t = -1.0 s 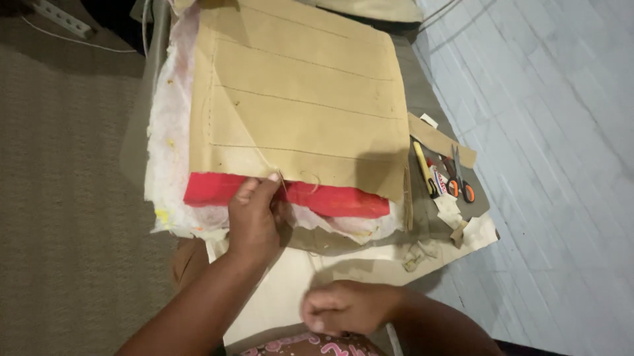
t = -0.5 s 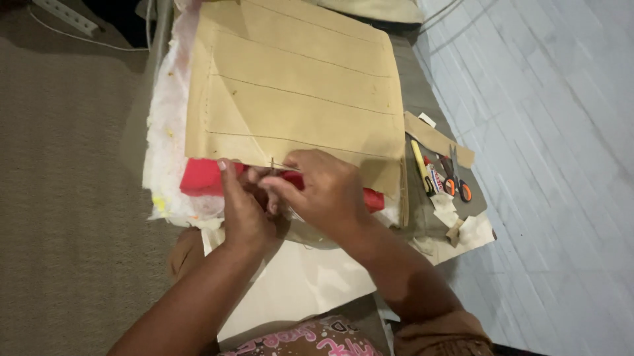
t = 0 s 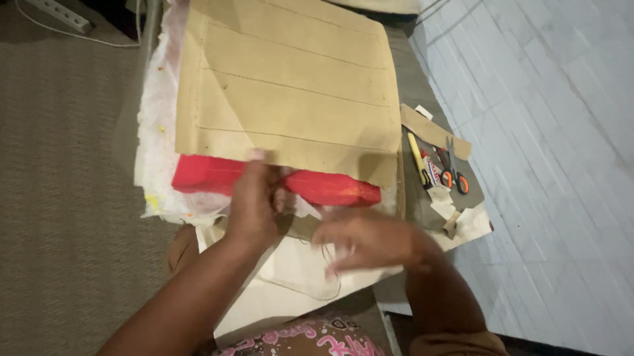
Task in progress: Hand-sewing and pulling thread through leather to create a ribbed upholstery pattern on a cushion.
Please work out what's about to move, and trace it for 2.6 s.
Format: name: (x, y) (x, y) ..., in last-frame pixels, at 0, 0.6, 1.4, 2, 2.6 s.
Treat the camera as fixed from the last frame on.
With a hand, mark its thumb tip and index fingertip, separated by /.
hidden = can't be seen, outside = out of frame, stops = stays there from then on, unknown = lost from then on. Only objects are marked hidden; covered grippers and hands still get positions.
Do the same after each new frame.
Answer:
needle with brown thread: (327, 272) (344, 248) (350, 255) (355, 255) (291, 271)
left hand: (266, 159)/(282, 179) (335, 174)/(336, 189) (327, 162)/(327, 181) (317, 168)/(319, 184) (322, 171)/(325, 171)
right hand: (330, 260)/(328, 244) (367, 172)/(364, 172) (353, 169)/(347, 167) (346, 169)/(346, 164) (292, 228)/(283, 244)

